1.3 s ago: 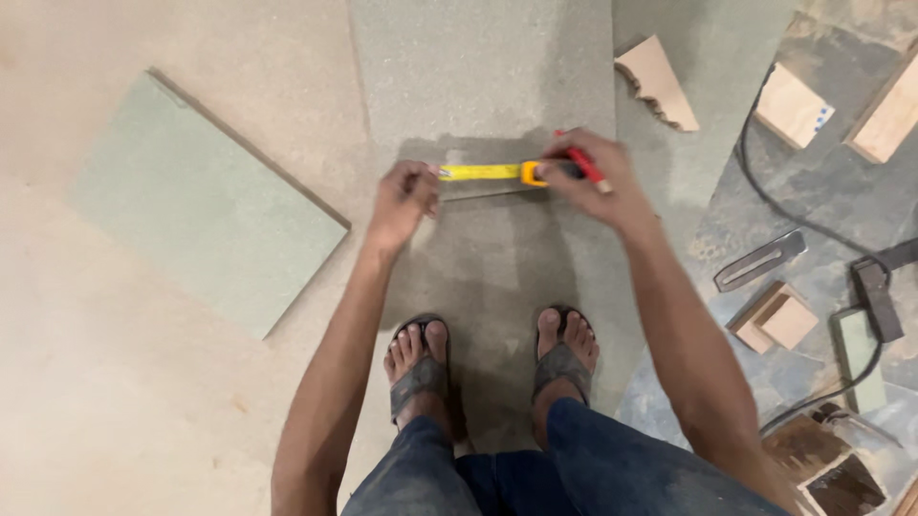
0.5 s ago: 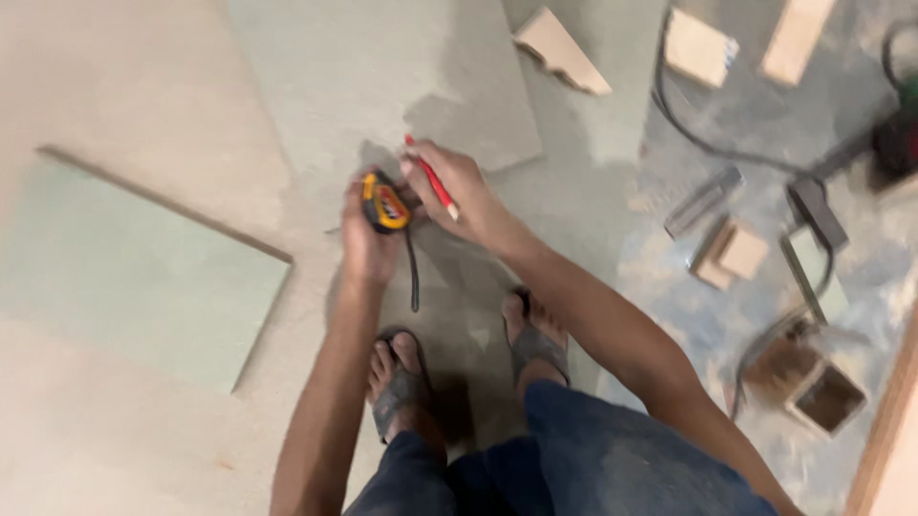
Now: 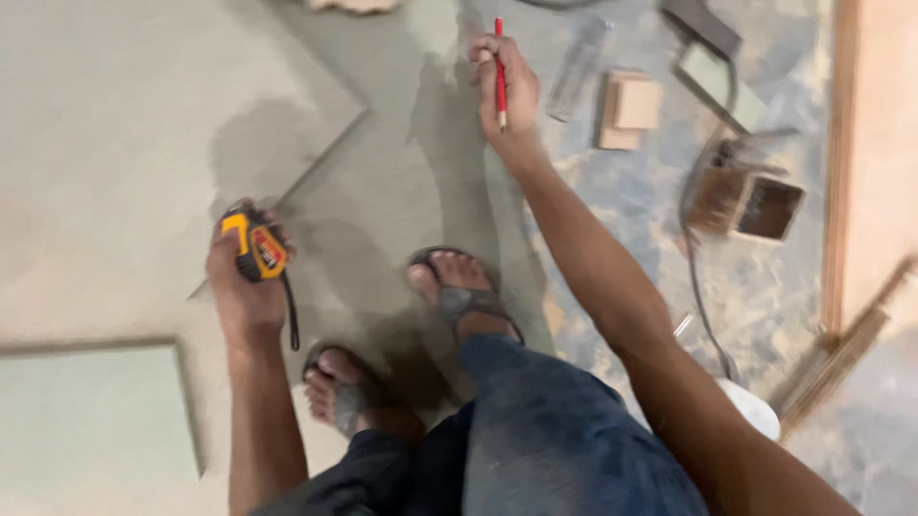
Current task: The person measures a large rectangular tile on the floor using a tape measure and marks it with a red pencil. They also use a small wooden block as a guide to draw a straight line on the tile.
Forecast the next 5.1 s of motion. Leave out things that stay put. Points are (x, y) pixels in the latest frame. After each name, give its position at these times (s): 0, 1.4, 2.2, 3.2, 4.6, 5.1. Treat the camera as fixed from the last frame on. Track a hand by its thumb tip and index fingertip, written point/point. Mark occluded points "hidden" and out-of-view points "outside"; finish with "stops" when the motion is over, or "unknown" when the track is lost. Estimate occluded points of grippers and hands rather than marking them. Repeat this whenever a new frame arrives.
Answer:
yellow and black tape measure: (254, 244) (245, 193) (228, 152) (165, 155) stops
red carpenter pencil: (501, 76) (285, 108) (276, 106) (290, 88) stops
small wooden block: (614, 115) (230, 91) (216, 95) (225, 116) stops
left hand: (232, 231)/(254, 204) (246, 194)/(241, 172) (256, 145)/(200, 107) (177, 141)/(152, 123) stops
right hand: (494, 51)/(487, 41) (246, 122)/(252, 90) (240, 117)/(218, 107) (259, 67)/(248, 61) (260, 63)/(252, 62) (262, 62)/(259, 61)

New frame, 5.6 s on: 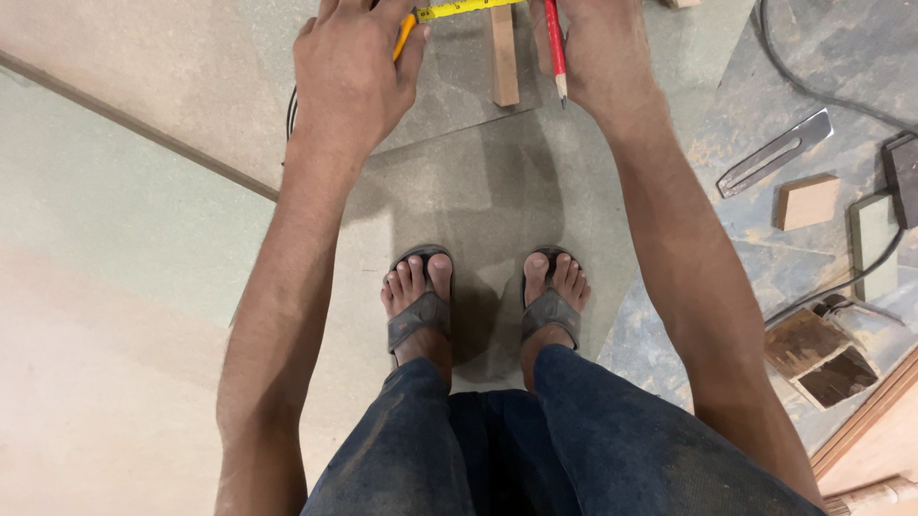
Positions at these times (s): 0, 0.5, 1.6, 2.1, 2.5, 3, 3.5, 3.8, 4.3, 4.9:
red carpenter pencil: (555, 40) (556, 42) hidden (558, 42) (556, 42) (551, 36) (556, 7) (561, 33) (528, 80) (525, 79)
small wooden block: (503, 46) (503, 46) (503, 46) (503, 46) (503, 46) (503, 46) (503, 46) (503, 46) (491, 18) (491, 20)

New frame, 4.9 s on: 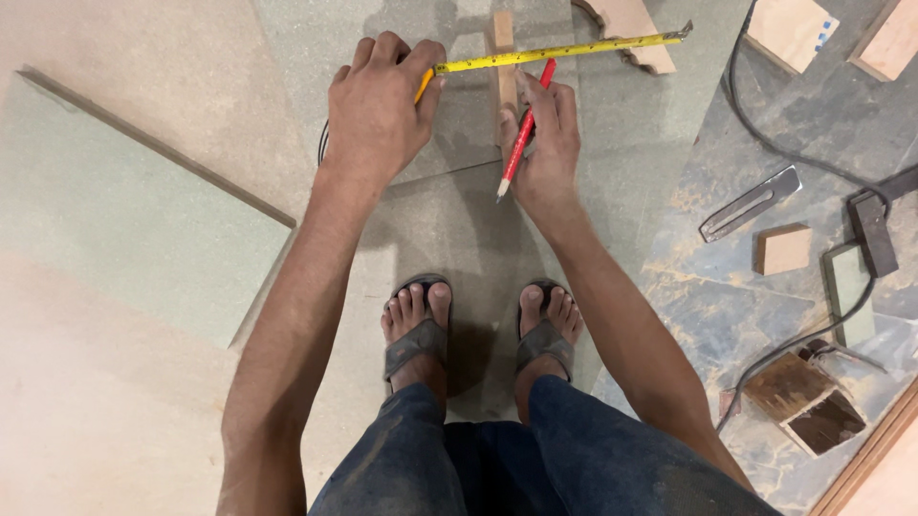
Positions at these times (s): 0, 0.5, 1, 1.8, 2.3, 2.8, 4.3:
yellow and black tape measure: (422, 85) (420, 84) (420, 85) (389, 106) (424, 126) (385, 137) (562, 118)
red carpenter pencil: (526, 129) (526, 128) (526, 130) (635, 47) (632, 33) (654, 55) (598, 112)
small wooden block: (505, 79) (504, 80) (506, 83) (602, 33) (623, 22) hidden hidden
large grey rectangular tile: (427, 75) (427, 75) (427, 75) (427, 75) (427, 75) (427, 75) (391, 130)
left hand: (435, 83)/(435, 55) (435, 82)/(432, 55) (435, 83)/(433, 57) (407, 96)/(394, 79) (443, 120)/(433, 103) (398, 128)/(390, 118) (250, 101)/(243, 105)
right hand: (507, 113)/(522, 75) (507, 111)/(520, 73) (505, 111)/(520, 72) (569, 65)/outside (594, 38)/outside (633, 33)/outside (560, 110)/(585, 86)

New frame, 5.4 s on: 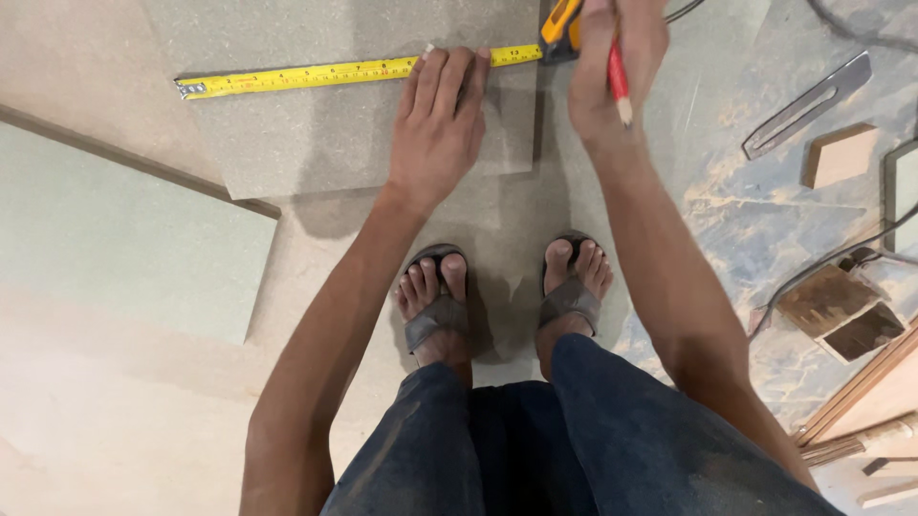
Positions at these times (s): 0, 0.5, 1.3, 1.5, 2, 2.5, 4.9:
red carpenter pencil: hidden (583, 37) (581, 46) (597, 33) (546, 38) (544, 38) hidden
left hand: (474, 105)/(479, 49) (473, 103)/(482, 48) (476, 100)/(479, 44) (477, 100)/(479, 44) (472, 100)/(477, 44) (478, 100)/(480, 40) (455, 64)/(470, 43)

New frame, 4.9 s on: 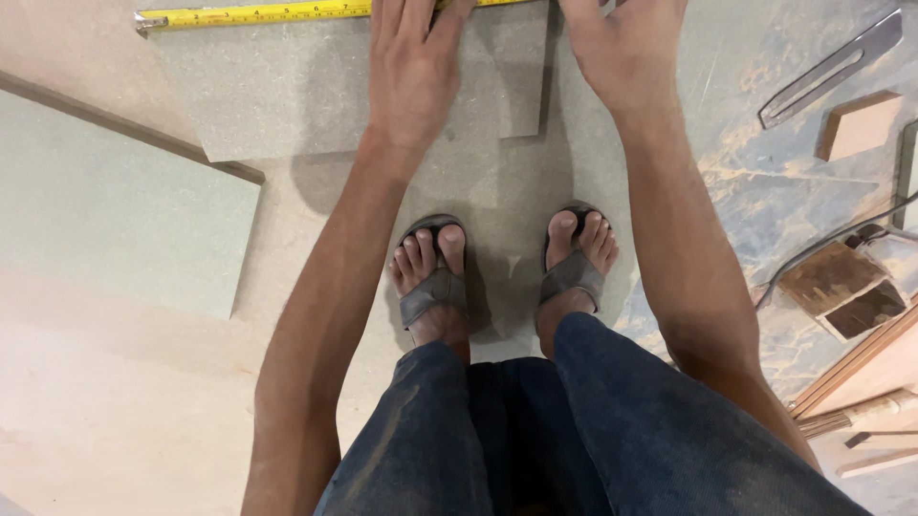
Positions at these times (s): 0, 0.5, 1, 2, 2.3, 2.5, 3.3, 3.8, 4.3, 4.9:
red carpenter pencil: hidden outside (639, 5) outside outside outside outside outside outside outside
left hand: (453, 18)/outside (459, 26)/outside (451, 21)/outside outside stops

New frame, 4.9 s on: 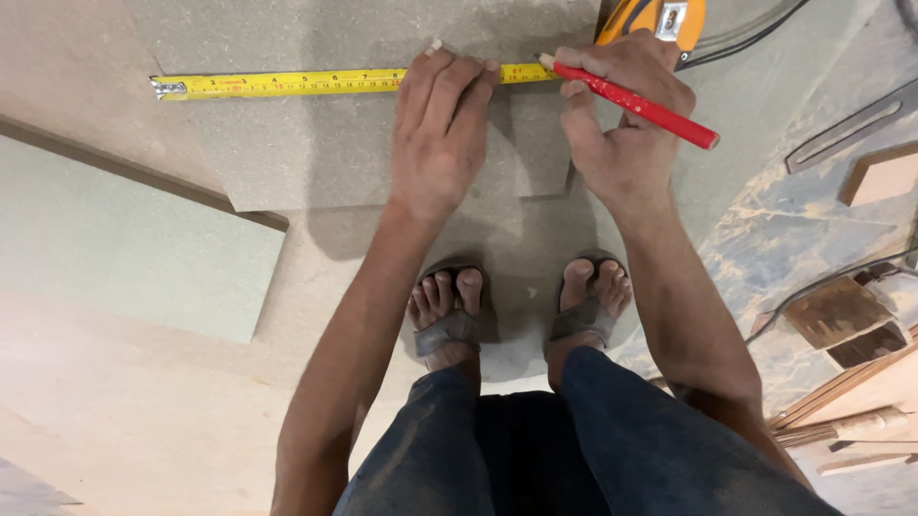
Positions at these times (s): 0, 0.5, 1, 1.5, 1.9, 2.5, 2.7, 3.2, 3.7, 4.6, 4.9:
yellow and black tape measure: (654, 22) (654, 22) (654, 22) (654, 22) (654, 22) (654, 22) (654, 22) (654, 22) (646, 31) (648, 42) (644, 40)
red carpenter pencil: (630, 100) (700, 76) (684, 81) (639, 100) (636, 92) (634, 94) (635, 96) (636, 95) (668, 124) (664, 108) (664, 102)
left hand: (487, 94)/(491, 65) (487, 93)/(490, 65) (485, 97)/(491, 72) (486, 96)/(490, 72) (485, 98)/(492, 71) (486, 93)/(493, 68) (486, 96)/(493, 71) (487, 97)/(493, 70) (490, 101)/(493, 71) (497, 100)/(507, 72) (497, 96)/(508, 71)
right hand: (574, 87)/(564, 63) (627, 62)/(621, 47) (623, 62)/(621, 48) (583, 89)/(575, 68) (581, 86)/(575, 71) (581, 86)/(574, 69) (580, 85)/(574, 70) (581, 88)/(574, 70) (643, 64)/(636, 31) (615, 66)/(669, 17) (613, 69)/(674, 18)

